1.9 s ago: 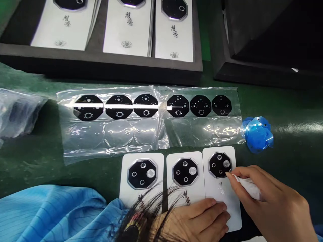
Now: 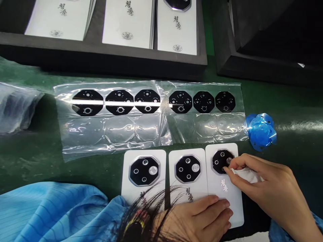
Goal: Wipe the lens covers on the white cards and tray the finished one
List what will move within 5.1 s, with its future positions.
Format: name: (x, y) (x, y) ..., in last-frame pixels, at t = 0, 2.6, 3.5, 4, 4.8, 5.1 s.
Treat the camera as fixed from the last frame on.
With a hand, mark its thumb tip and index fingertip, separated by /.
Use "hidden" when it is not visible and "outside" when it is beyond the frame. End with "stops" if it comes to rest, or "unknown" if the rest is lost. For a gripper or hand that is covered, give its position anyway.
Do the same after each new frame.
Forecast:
white wiping cloth: (248, 176) (245, 189) (241, 180) (243, 177) (250, 187) (245, 184)
right hand: (237, 160)/(236, 175) (235, 180)/(226, 174) (233, 169)/(224, 172) (240, 166)/(232, 180) (237, 168)/(233, 174) (236, 170)/(230, 174)

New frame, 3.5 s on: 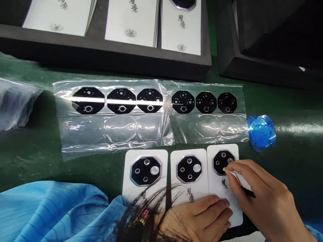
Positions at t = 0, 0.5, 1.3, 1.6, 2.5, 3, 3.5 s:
white wiping cloth: (242, 181) (245, 177) (252, 188) (247, 184) (233, 172) (235, 183) (232, 184)
right hand: (235, 170)/(226, 172) (242, 166)/(233, 180) (238, 169)/(235, 174) (238, 170)/(231, 175) (241, 173)/(230, 183) (240, 175)/(224, 172) (226, 173)/(223, 170)

